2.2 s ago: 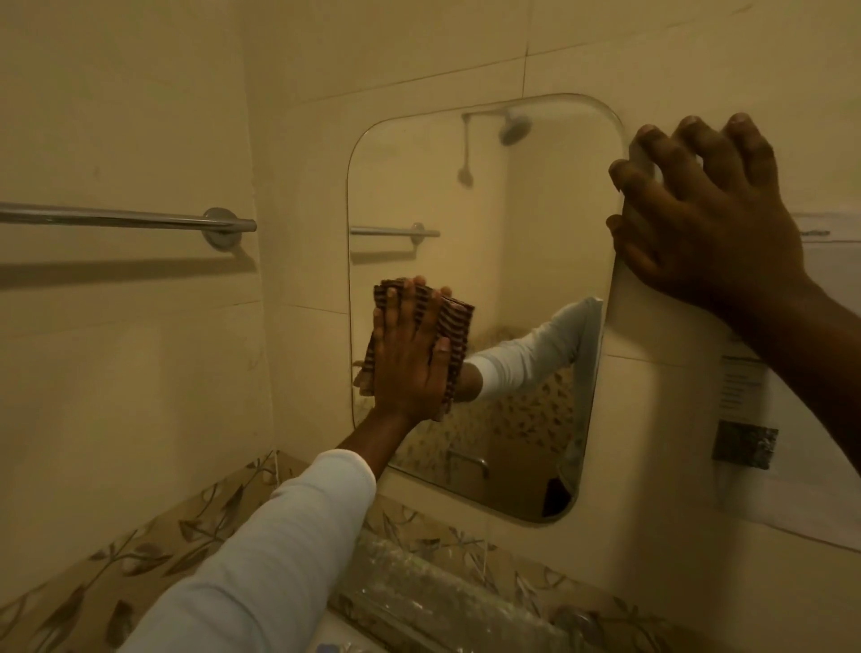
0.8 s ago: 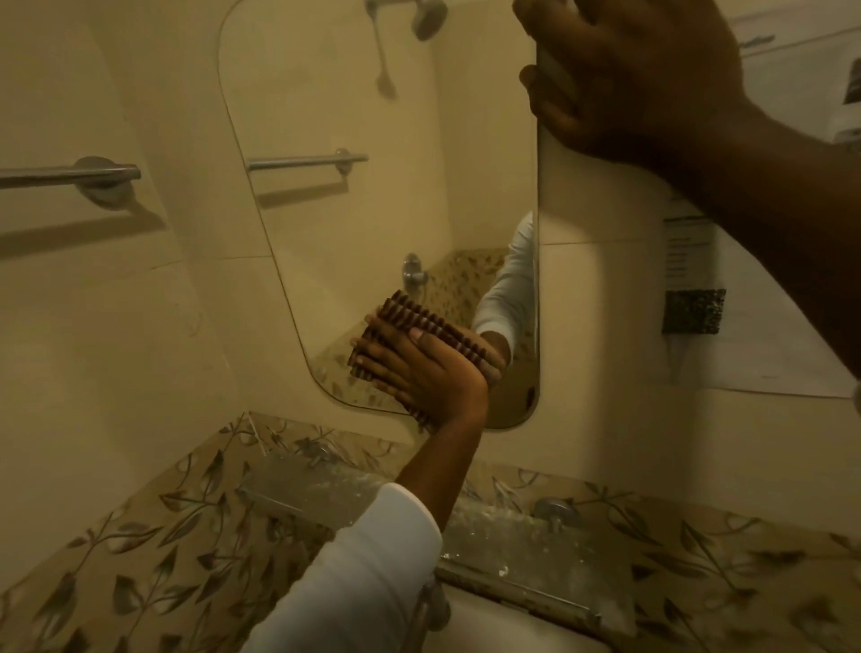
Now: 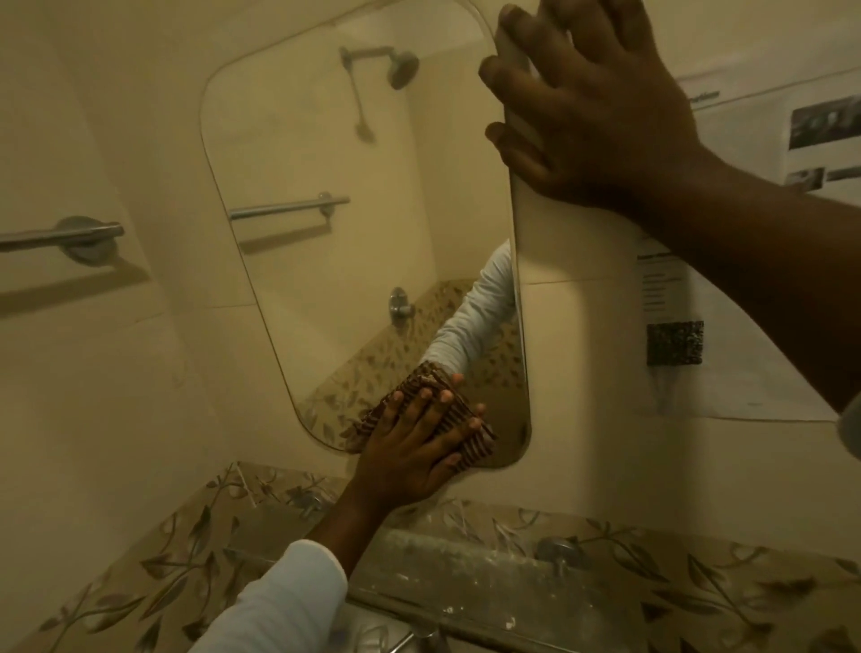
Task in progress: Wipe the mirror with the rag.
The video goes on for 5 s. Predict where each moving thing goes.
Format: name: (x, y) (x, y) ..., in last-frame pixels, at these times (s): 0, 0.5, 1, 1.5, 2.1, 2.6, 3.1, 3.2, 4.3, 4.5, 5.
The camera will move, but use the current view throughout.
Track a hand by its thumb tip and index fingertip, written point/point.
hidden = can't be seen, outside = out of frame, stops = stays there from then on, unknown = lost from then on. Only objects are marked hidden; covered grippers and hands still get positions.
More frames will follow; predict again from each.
dark red striped rag: (424, 423) (405, 294) (418, 172) (401, 162) (365, 110) (277, 109) (271, 238) (281, 268) (266, 192) (244, 121) (293, 289)
left hand: (456, 444)/(464, 403) (440, 282)/(423, 223) (459, 128)/(428, 48) (369, 145)/(407, 2) (218, 187)/(193, 136) (213, 195)/(188, 149) (228, 195)/(190, 148) (229, 192)/(190, 149) (236, 198)/(192, 150) (219, 191)/(188, 148) (223, 195)/(191, 150)
right hand: (499, 120)/(505, 41) (497, 118)/(505, 44) (509, 105)/(518, 36) (369, 179)/(404, 91) (327, 140)/(328, 38) (241, 142)/(222, 49) (246, 274)/(222, 205) (256, 301)/(231, 236) (254, 229)/(209, 166) (221, 163)/(186, 77) (267, 324)/(246, 253)

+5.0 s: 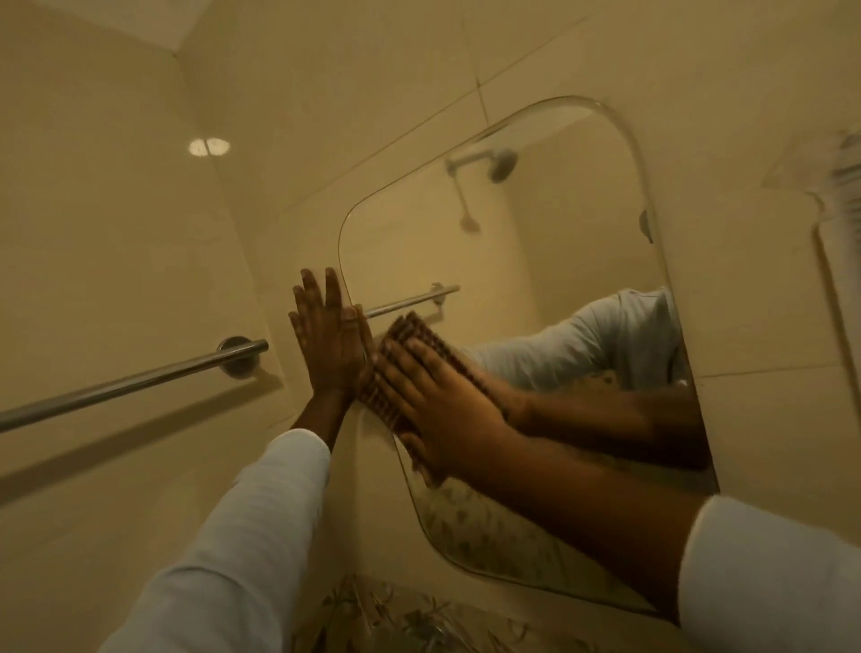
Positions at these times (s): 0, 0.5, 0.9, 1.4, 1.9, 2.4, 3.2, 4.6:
dark red striped rag: (416, 390) (470, 501) (400, 312) (389, 264) (467, 433) (597, 536) (559, 184) (403, 380)
right hand: (391, 428)/(372, 359) (458, 539)/(414, 482) (383, 349)/(360, 278) (370, 307)/(356, 230) (455, 480)/(427, 413) (612, 576)/(561, 511) (520, 230)/(533, 123) (381, 417)/(370, 349)

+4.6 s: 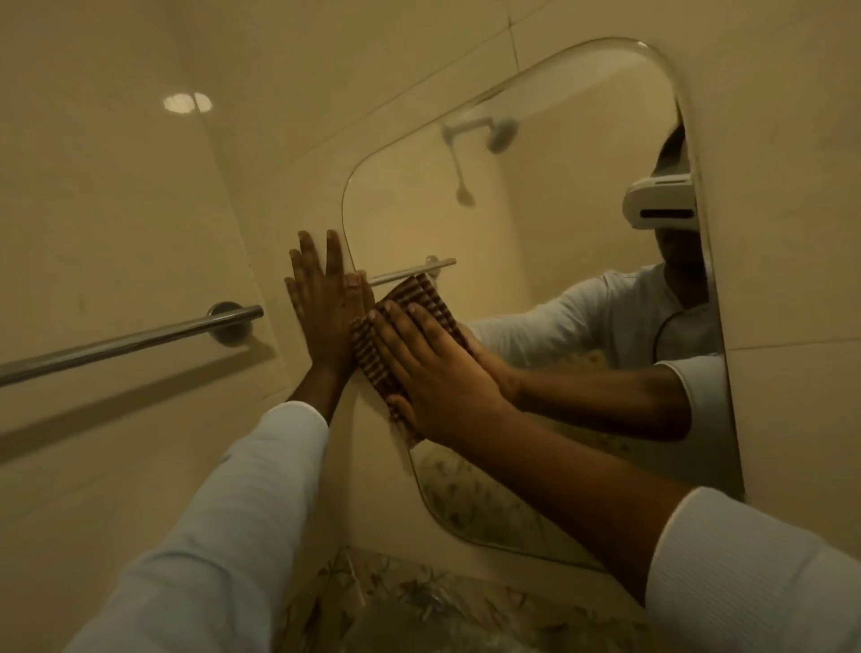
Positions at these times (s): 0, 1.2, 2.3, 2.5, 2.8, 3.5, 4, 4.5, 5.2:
dark red striped rag: (409, 350) (666, 557) (536, 143) (471, 157) (410, 192) (405, 219) (544, 146) (650, 221) (694, 509)
right hand: (385, 387)/(375, 316) (677, 594)/(626, 534) (492, 188)/(505, 70) (431, 197)/(435, 95) (373, 235)/(366, 147) (372, 262)/(359, 179) (478, 189)/(506, 69) (569, 256)/(627, 144) (627, 521)/(650, 446)

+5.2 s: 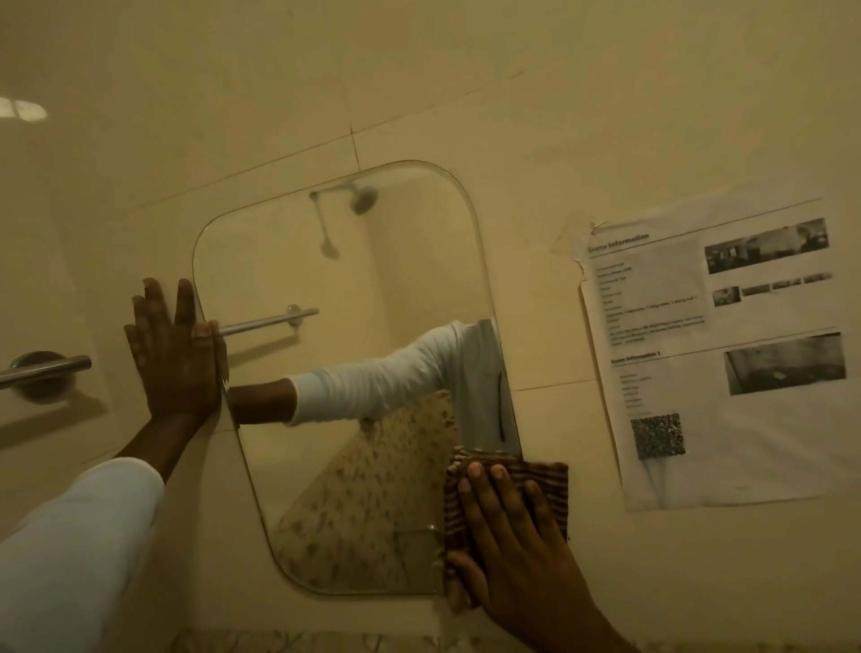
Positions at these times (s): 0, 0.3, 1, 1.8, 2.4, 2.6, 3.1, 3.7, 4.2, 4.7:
dark red striped rag: (504, 522) (465, 375) (429, 286) (432, 348) (430, 341) (434, 338) (424, 278) (380, 247) (297, 250) (241, 274)
left hand: (207, 326)/(173, 281) (208, 327)/(173, 281) (212, 326)/(181, 291) (300, 343)/(270, 278) (474, 356)/(430, 300) (461, 346)/(435, 293) (452, 268)/(432, 197) (425, 235)/(408, 175) (337, 240)/(314, 180) (258, 256)/(221, 212)
right hand: (458, 543)/(472, 473) (412, 397)/(433, 321) (377, 316)/(399, 229) (398, 410)/(386, 298) (472, 238)/(441, 174) (501, 224)/(471, 165) (513, 220)/(502, 169) (504, 258)/(476, 206) stops

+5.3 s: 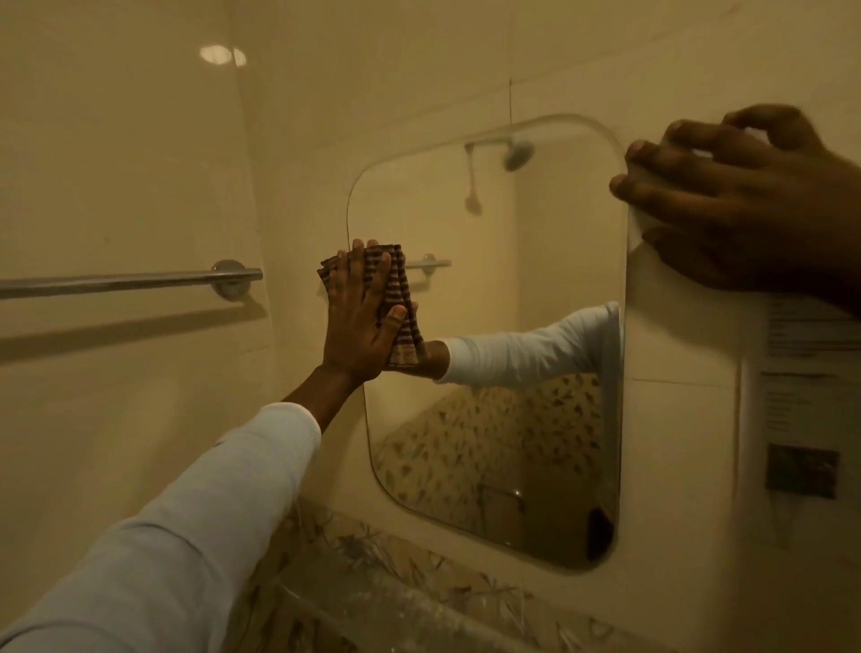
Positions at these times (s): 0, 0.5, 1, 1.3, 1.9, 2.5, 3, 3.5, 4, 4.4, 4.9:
dark red striped rag: (371, 303) hidden hidden hidden hidden (574, 484) (574, 354) (569, 260) (561, 189) (561, 212) (553, 289)

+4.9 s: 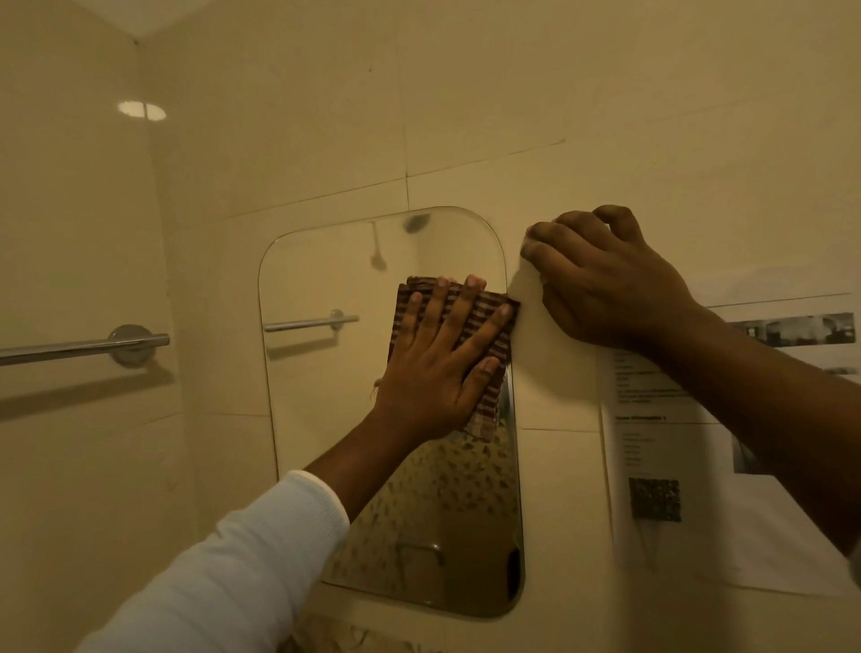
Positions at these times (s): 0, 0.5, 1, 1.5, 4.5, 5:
dark red striped rag: (451, 353) (449, 359) (441, 324) (418, 266) hidden hidden
left hand: (489, 351)/(495, 296) (486, 364)/(492, 319) (471, 314)/(475, 260) (445, 260)/(447, 205) unknown
right hand: (552, 275)/(540, 241) (549, 275)/(543, 245) (548, 278)/(542, 248) (542, 292)/(517, 249) unknown

